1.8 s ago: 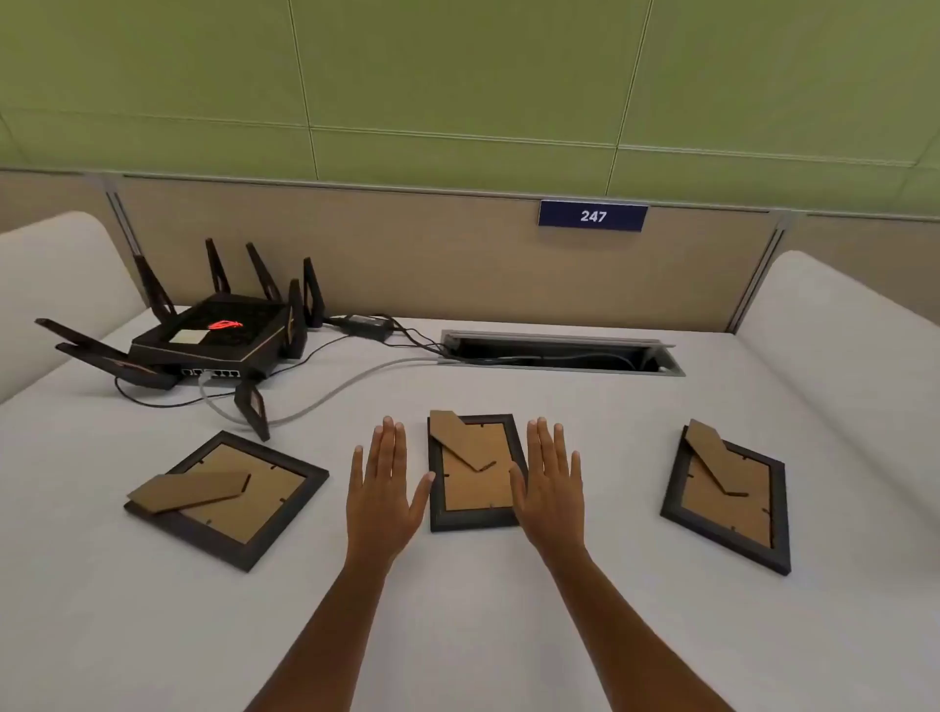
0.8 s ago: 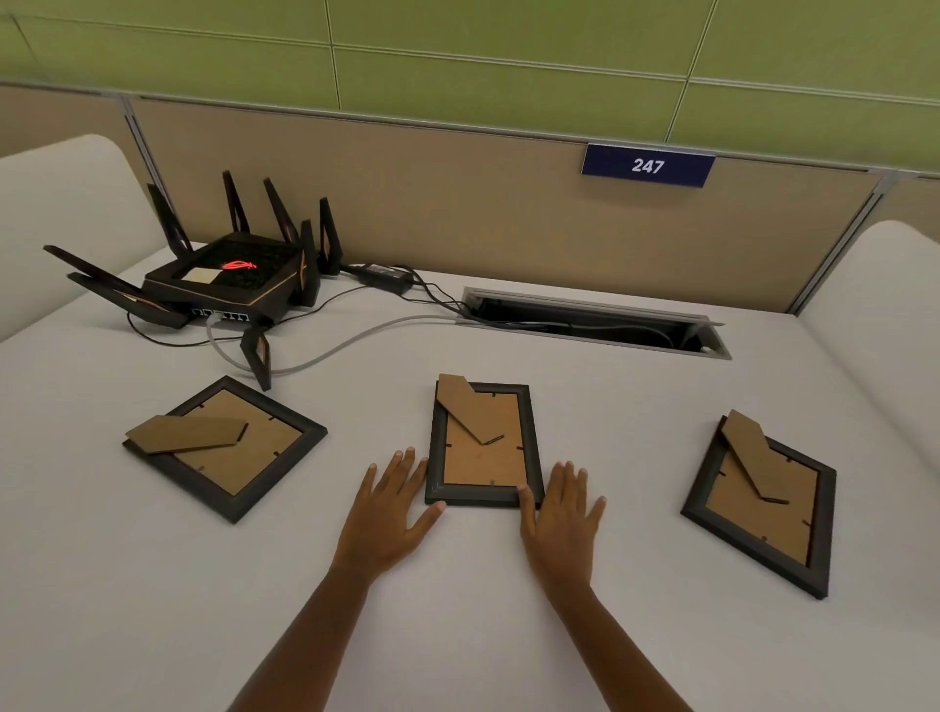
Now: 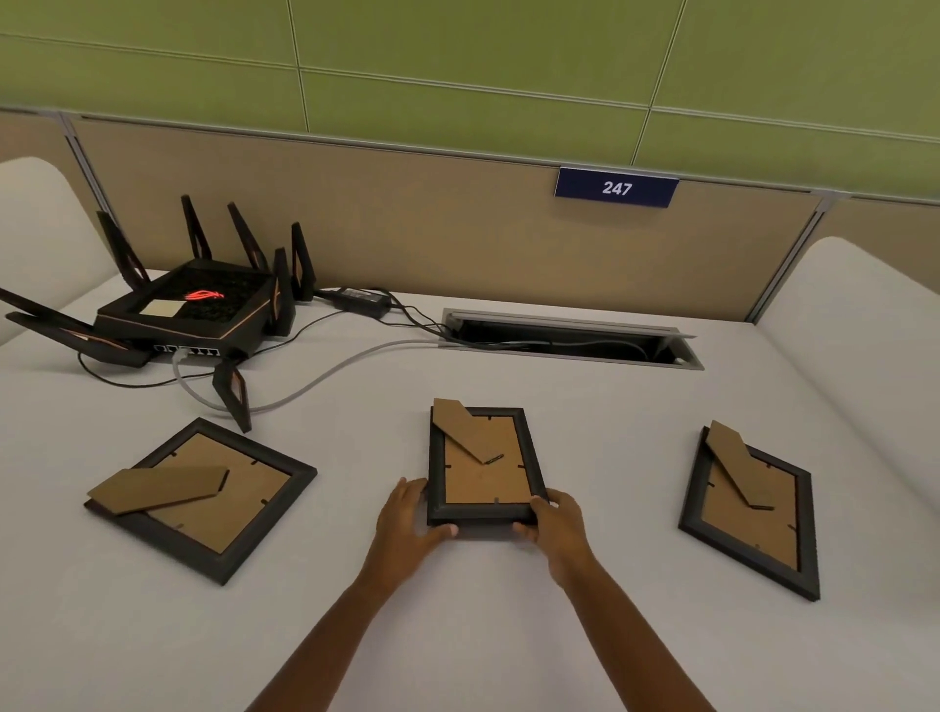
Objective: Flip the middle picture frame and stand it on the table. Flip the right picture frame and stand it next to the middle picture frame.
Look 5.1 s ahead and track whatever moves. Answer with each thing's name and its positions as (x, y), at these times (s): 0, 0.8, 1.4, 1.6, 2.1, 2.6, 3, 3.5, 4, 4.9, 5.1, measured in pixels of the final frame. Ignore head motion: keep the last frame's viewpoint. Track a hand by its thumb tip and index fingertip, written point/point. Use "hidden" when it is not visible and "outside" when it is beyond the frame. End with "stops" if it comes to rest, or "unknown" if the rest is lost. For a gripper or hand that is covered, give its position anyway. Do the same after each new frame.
picture frame with flower print: (485, 464) (485, 430) (500, 440) (514, 429) (497, 435) stops
picture frame with Happy Birthday print: (750, 508) (750, 508) (750, 508) (750, 508) (750, 508) (750, 508) (750, 508) (750, 508) (750, 508) (764, 492) (774, 482)
left hand: (457, 525)/(427, 476) (451, 414)/(449, 390) (441, 384)/(460, 382) (430, 419)/(466, 438) (426, 404)/(465, 410) (428, 396)/(462, 403) (427, 406)/(445, 405) (596, 466)/(582, 425) (689, 501)/(654, 474) (714, 486)/(724, 495) (732, 466)/(734, 469)
right hand: (530, 502)/(535, 494) (571, 384)/(551, 401) (564, 436)/(547, 440) (575, 430)/(560, 435) (554, 435)/(540, 435) (545, 434)/(531, 432) (547, 439)/(537, 434) (657, 460)/(658, 445) (766, 526)/(798, 512) (846, 535)/(816, 516) (855, 536)/(833, 501)

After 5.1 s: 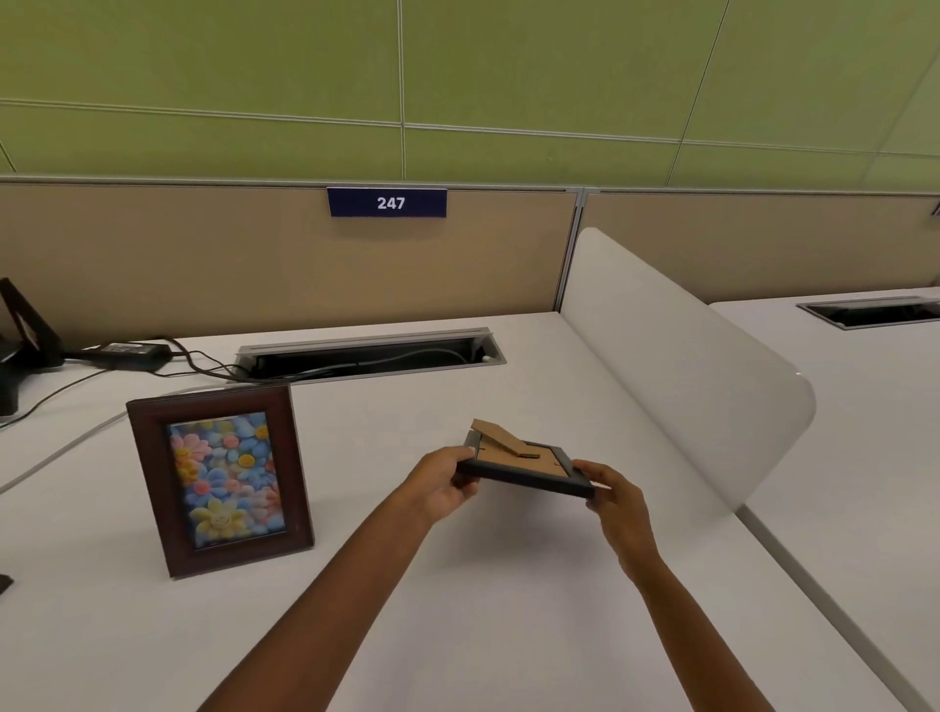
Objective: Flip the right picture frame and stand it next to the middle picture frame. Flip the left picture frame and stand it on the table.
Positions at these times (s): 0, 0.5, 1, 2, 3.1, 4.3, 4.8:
picture frame with Happy Birthday print: (523, 462) (499, 450) (451, 461) (415, 443) stops
picture frame with donut print: (4, 583) (4, 583) (4, 583) (4, 583) (4, 583) outside outside
left hand: (476, 457)/(477, 460) (425, 416)/(448, 446) (354, 419)/(408, 436) (331, 418)/(372, 425) (270, 475)/(236, 428) outside outside
right hand: (592, 496)/(574, 468) (549, 451)/(546, 433) (493, 441)/(489, 423) (450, 418)/(448, 410) (290, 444)/(300, 408) outside/(11, 559) outside

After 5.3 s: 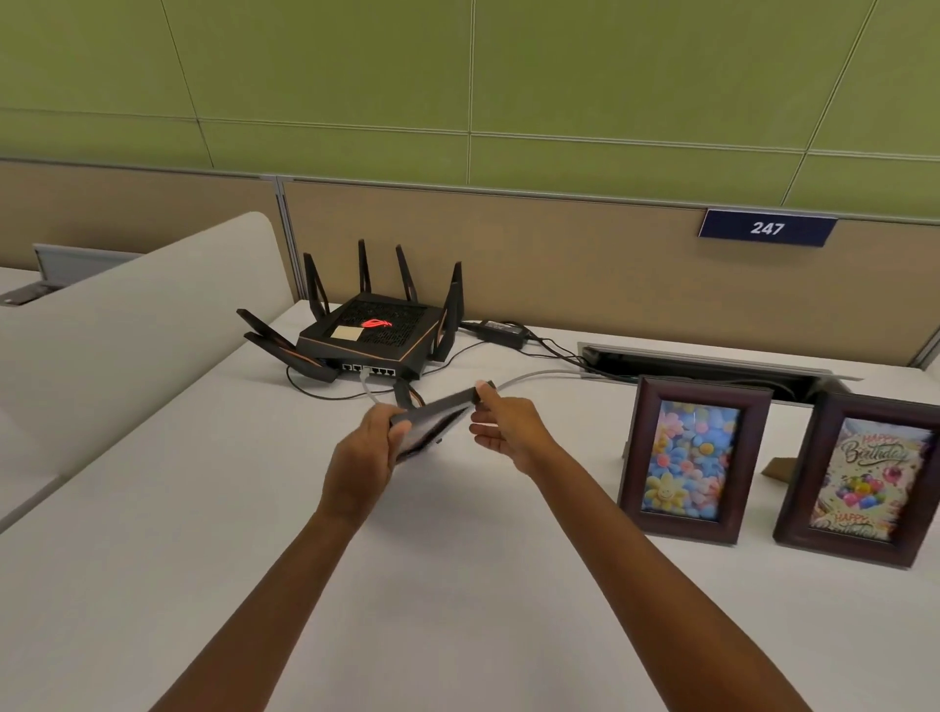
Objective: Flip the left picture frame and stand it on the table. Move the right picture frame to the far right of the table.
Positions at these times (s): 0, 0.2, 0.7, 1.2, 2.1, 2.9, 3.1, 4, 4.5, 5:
picture frame with Happy Birthday print: (867, 479) (867, 479) (867, 479) (867, 479) (867, 479) (867, 479) (867, 479) (867, 479) (843, 475) (933, 458)
picture frame with donut print: (433, 421) (422, 453) (488, 464) (512, 445) stops
left hand: (402, 411)/(395, 418) (365, 371)/(382, 393) (411, 377)/(432, 416) (440, 406)/(485, 416) (448, 401)/(492, 412) (488, 483)/(468, 452) (546, 503)/(526, 466) (858, 513)/(792, 463) (805, 499)/(776, 488) (874, 470)/(856, 457)
right hand: (477, 385)/(471, 404) (479, 414)/(484, 412) (533, 452)/(530, 460) (558, 437)/(552, 438) (552, 439)/(549, 435) (562, 506)/(582, 480) (584, 523)/(592, 499) (922, 518)/outside (874, 499)/(853, 477) outside

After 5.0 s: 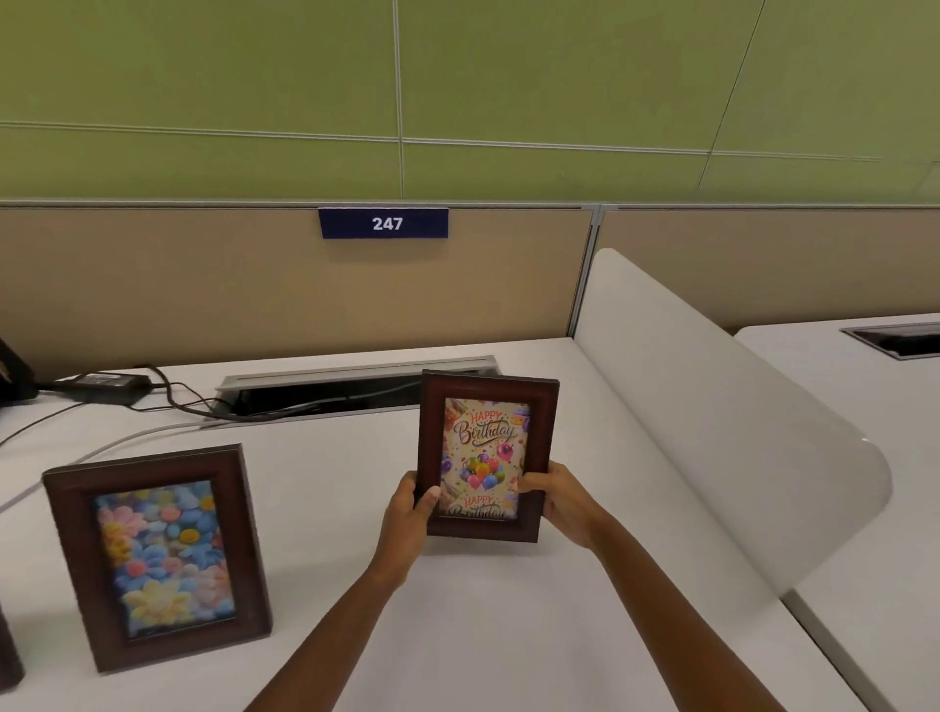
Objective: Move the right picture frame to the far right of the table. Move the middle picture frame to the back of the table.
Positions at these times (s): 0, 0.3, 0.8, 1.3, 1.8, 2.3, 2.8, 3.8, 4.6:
picture frame with flower print: (162, 558) (162, 558) (162, 558) (162, 558) (162, 558) (162, 558) (162, 558) (187, 543) (247, 419)
picture frame with Happy Birthday print: (483, 458) (530, 430) (548, 392) (560, 395) stops
left hand: (433, 485)/(433, 470) (482, 449)/(481, 440) (513, 414)/(509, 410) (526, 415)/(517, 414) (523, 443)/(489, 417) (475, 469)/(449, 425) (267, 548)/(255, 493) (141, 581)/(149, 556) (204, 441)/(205, 434)
right hand: (507, 488)/(497, 461) (549, 462)/(544, 435) (570, 420)/(562, 393) (578, 422)/(572, 399) (596, 428)/(631, 392) (475, 487)/(490, 449) (272, 536)/(299, 494) (234, 561)/(223, 536) (276, 438)/(286, 421)

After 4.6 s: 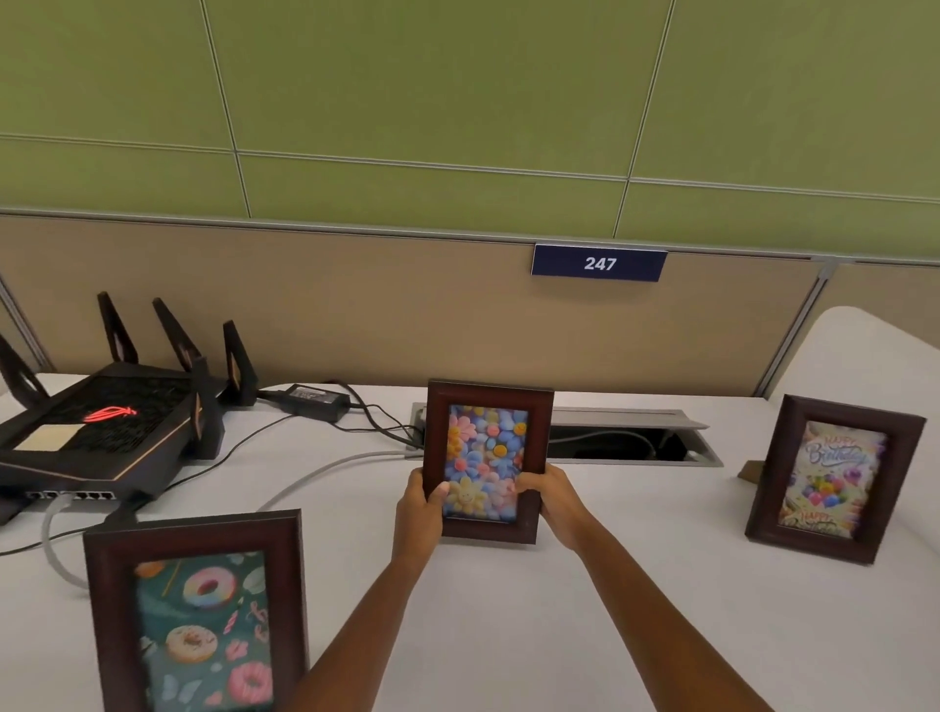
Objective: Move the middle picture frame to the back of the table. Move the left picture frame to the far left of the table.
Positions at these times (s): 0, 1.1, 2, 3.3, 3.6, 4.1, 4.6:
picture frame with donut print: (203, 624) (203, 624) (203, 624) (187, 566) (54, 554) outside outside
left hand: (441, 481)/(433, 471) (482, 584)/(444, 559) (329, 621)/(334, 557) (55, 612)/(82, 579) outside outside outside
right hand: (506, 486)/(505, 465) (563, 557)/(578, 530) (386, 636)/(392, 590) (190, 634)/(182, 590) (46, 623)/(32, 579) outside outside

